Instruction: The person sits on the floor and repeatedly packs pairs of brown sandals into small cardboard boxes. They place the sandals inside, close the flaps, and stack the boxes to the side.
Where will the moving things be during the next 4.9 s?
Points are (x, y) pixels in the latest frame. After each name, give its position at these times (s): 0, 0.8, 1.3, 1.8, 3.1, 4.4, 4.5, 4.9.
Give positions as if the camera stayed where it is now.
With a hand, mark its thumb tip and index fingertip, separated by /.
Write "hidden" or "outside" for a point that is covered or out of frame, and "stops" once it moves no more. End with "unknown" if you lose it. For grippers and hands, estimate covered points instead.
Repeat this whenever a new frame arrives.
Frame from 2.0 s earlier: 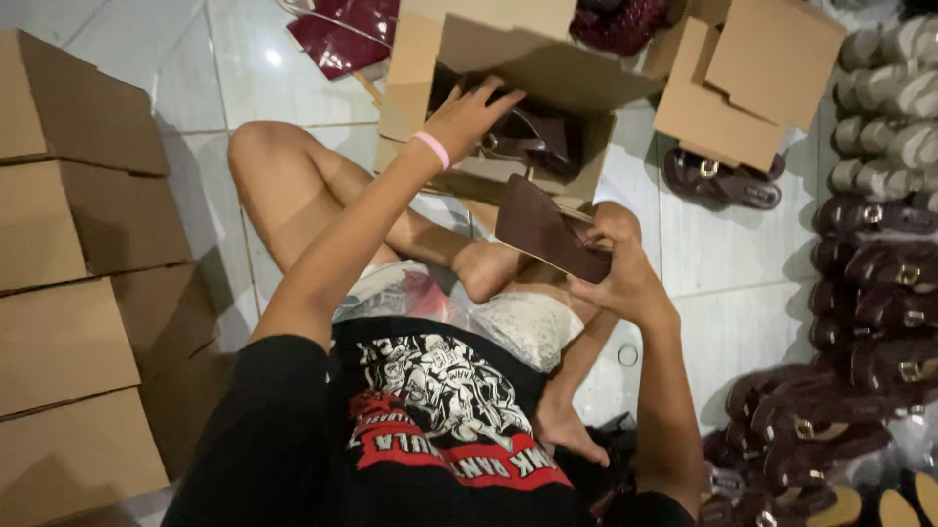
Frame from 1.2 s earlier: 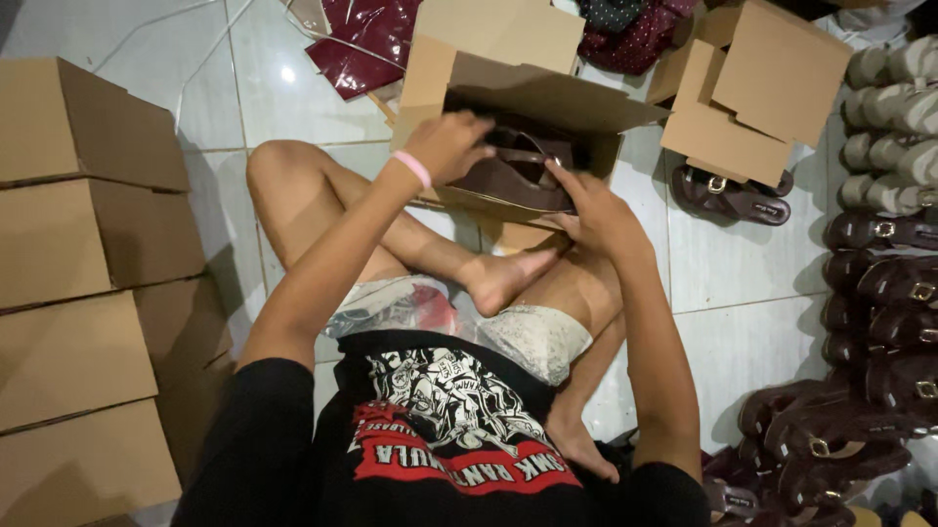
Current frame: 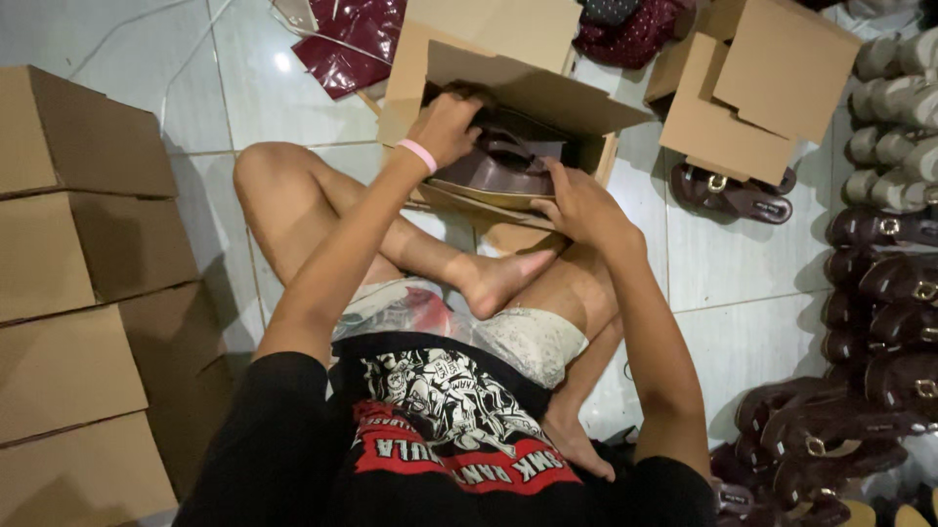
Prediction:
left hand: (475, 133)/(483, 109) (459, 170)/(489, 122) (475, 157)/(490, 115) (416, 167)/(423, 110) (449, 187)/(432, 110) (473, 192)/(475, 183) (472, 187)/(475, 181) (454, 198)/(471, 185)
right hand: (534, 207)/(547, 161) (524, 206)/(535, 175) (526, 194)/(538, 182) (586, 200)/(605, 158) (533, 158)/(574, 120) (531, 215)/(510, 181) (533, 215)/(511, 180) (546, 223)/(525, 196)

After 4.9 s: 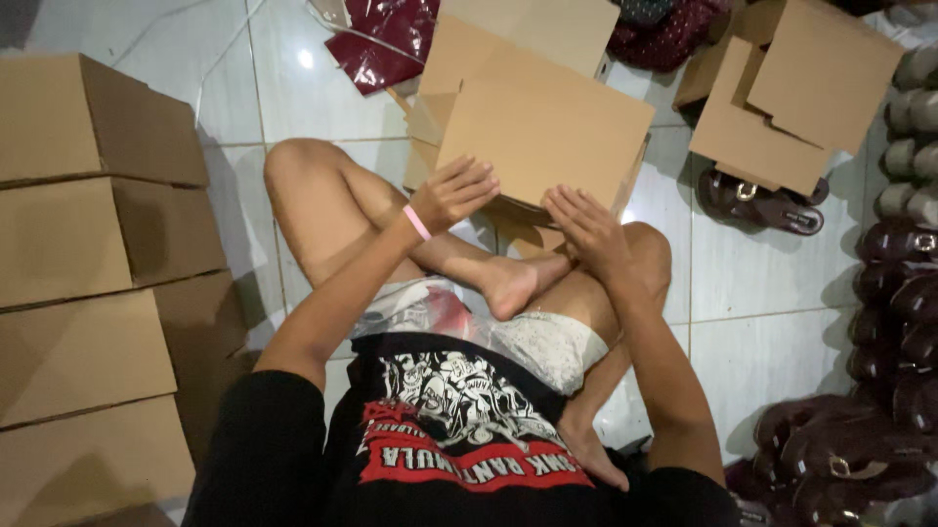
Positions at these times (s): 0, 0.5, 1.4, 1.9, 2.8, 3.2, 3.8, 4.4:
small cardboard shoe box: (545, 132) (548, 133) (37, 63) (60, 120) (43, 111) stops
small cardboard shoe box: hidden hidden (507, 137) (522, 134) (589, 127) (559, 171) (551, 165) (542, 162)
left hand: (478, 198)/(495, 184) (484, 200)/(498, 187) outside outside (491, 165)/(500, 138) (490, 159)/(475, 98) (507, 163)/(513, 159) (512, 167)/(512, 140)
right hand: (569, 226)/(549, 198) (543, 219)/(554, 158) (446, 212)/(440, 184) (500, 223)/(498, 204) (582, 225)/(593, 196) (556, 190)/(580, 174) (608, 200)/(626, 177) (624, 179)/(649, 155)

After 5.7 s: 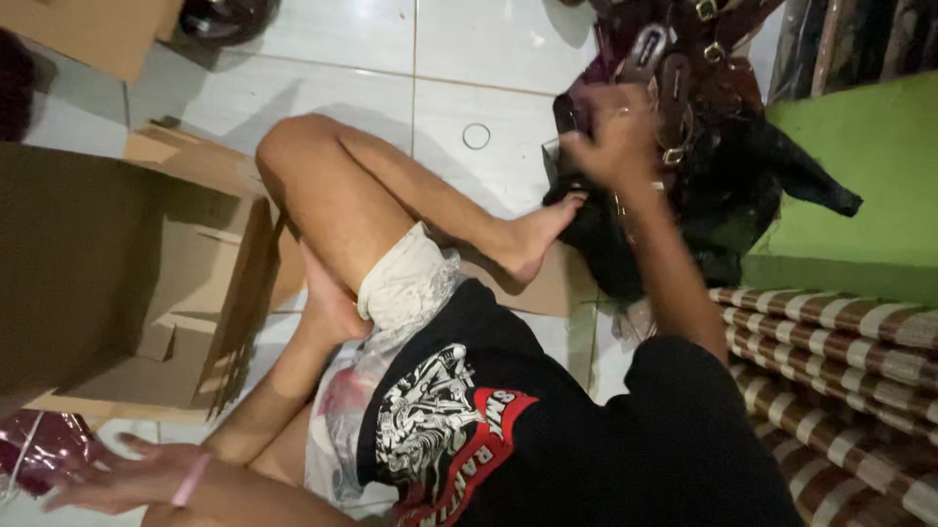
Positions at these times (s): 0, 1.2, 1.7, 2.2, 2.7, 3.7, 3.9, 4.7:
brown buckle sandal: hidden hidden hidden (234, 20) (378, 210) (142, 260) (159, 254) (117, 284)
brown buckle sandal: hidden hidden outside (296, 12) (398, 184) (333, 200) (244, 227) (165, 272)
left hand: (319, 224)/(398, 222) (197, 422)/(213, 419) (334, 350)/(313, 357) (259, 319)/(227, 326) (378, 237)/(340, 224) (159, 287)/(82, 254) (170, 279)/(110, 238) (134, 307)/(91, 264)
right hand: (569, 146)/(589, 99) (567, 106)/(583, 52) outside (233, 19)/outside (393, 197)/(402, 182) (437, 190)/(388, 195) (341, 179)/(305, 211) (241, 181)/(175, 217)

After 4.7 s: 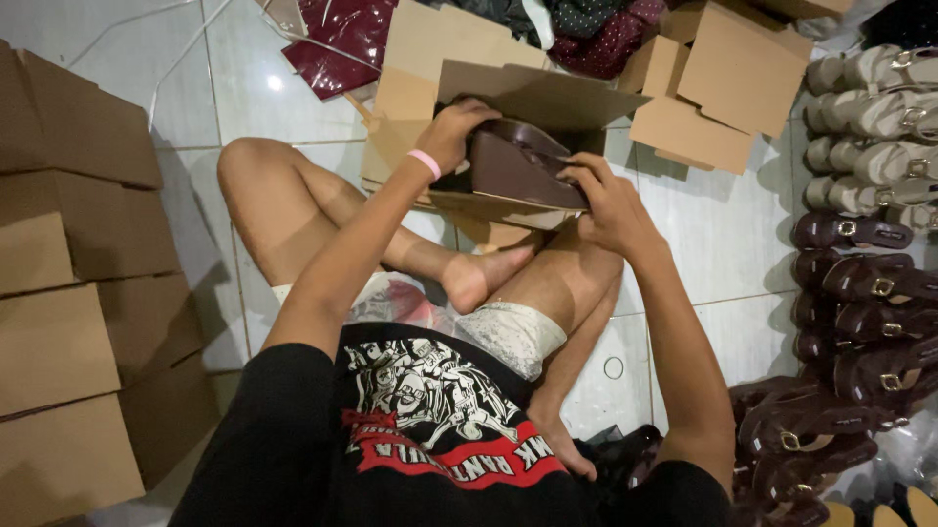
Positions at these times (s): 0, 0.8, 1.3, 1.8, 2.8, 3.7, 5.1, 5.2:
brown buckle sandal: (506, 135) (521, 146) (525, 147) (532, 139) (510, 142) (510, 142) (499, 144) (501, 143)
brown buckle sandal: (528, 168) (512, 186) (505, 179) (508, 181) (492, 165) (500, 187) (490, 191) (490, 191)
left hand: (465, 134)/(504, 113) (494, 126)/(507, 122) (509, 113)/(510, 115) (500, 122)/(517, 109) (466, 181)/(457, 121) (466, 185)/(473, 158) (480, 181)/(484, 181) (486, 175)/(487, 176)
right hand: (590, 212)/(565, 174) (568, 230)/(541, 190) (541, 225)/(533, 179) (542, 225)/(533, 179) (541, 192)/(546, 170) (541, 191)/(545, 149) (518, 179)/(533, 120) (519, 174)/(534, 117)

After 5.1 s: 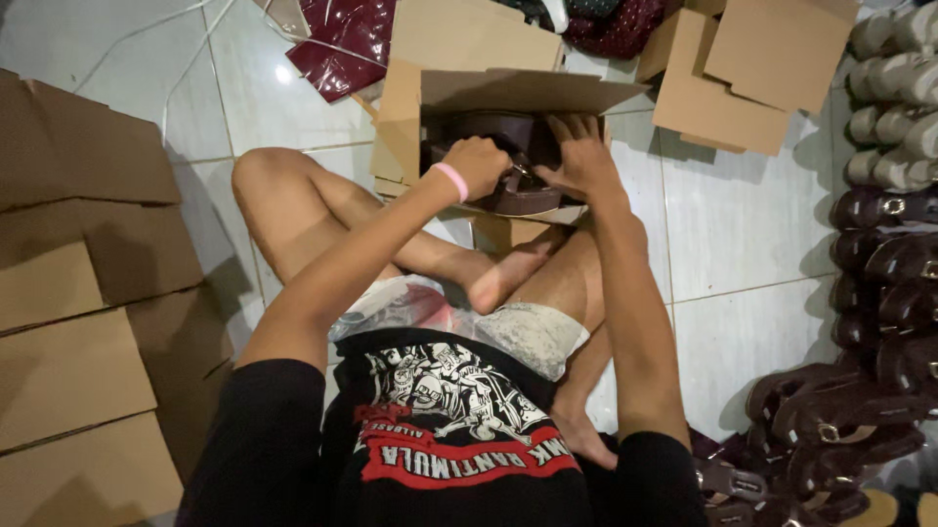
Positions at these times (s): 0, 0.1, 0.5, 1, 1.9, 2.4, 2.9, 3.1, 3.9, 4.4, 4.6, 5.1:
small cardboard shoe box: (513, 146) (513, 146) (513, 146) (513, 146) (513, 146) (513, 146) (513, 146) (513, 146) (513, 113) (517, 113) (517, 115) (500, 112)
brown buckle sandal: (513, 135) (515, 134) (529, 136) (518, 142) (515, 133) (513, 134) (513, 136) (510, 132) (510, 109) stops
brown buckle sandal: (506, 184) (506, 184) (507, 181) (490, 182) (483, 171) (480, 168) (486, 172) (488, 170) (497, 147) stops
left hand: (495, 175)/(498, 175) (501, 169)/(502, 168) (509, 166)/(507, 168) (469, 126)/(477, 111) (460, 125)/(451, 105) (465, 141)/(464, 112) (455, 171)/(473, 115) (451, 164)/(468, 110) (438, 158)/(443, 103) (457, 181)/(440, 93) (463, 173)/(441, 92) (464, 175)/(442, 99)
right hand: (534, 171)/(548, 108) (535, 166)/(548, 106) (535, 209)/(540, 170) (542, 208)/(546, 179) (526, 208)/(532, 181) (530, 199)/(535, 170) (524, 198)/(531, 182) (526, 188)/(541, 164) (585, 199)/(610, 137) (556, 200)/(600, 143) (552, 183)/(602, 141) (542, 155)/(579, 115)

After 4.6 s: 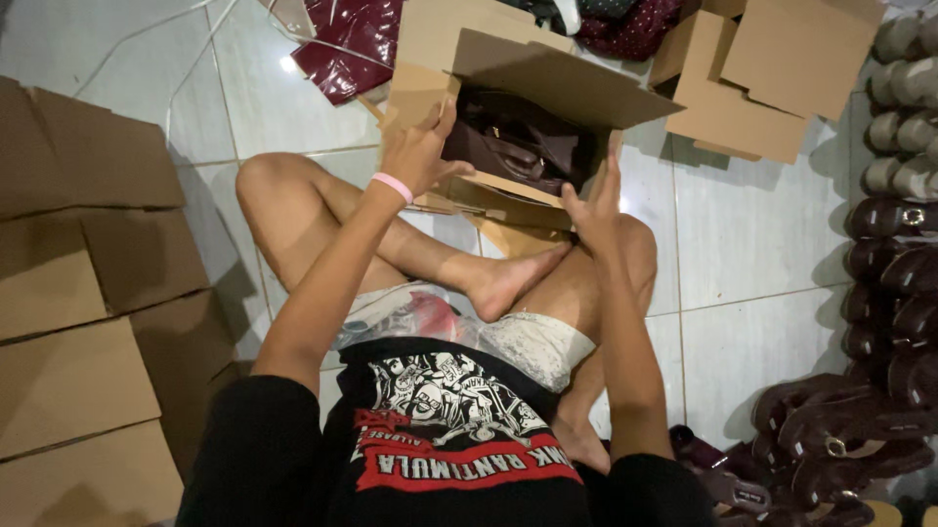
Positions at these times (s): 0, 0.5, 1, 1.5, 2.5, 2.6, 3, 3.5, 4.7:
small cardboard shoe box: (531, 135) (524, 132) (526, 141) (529, 140) (528, 142) (528, 146) (524, 142) (467, 127) (27, 256)
left hand: (470, 176)/(449, 94) (471, 179)/(450, 101) (473, 171)/(448, 105) (474, 180)/(490, 152) (450, 172)/(482, 160) (452, 178)/(483, 162) (474, 189)/(491, 174) (462, 203)/(404, 177) (305, 222)/(288, 202)
right hand: (560, 187)/(612, 145) (552, 160)/(591, 121) (526, 102)/(530, 42) (553, 201)/(531, 166) (557, 214)/(542, 183) (558, 209)/(541, 182) (546, 211)/(539, 184) (485, 206)/(503, 120) (470, 241)/(468, 223)

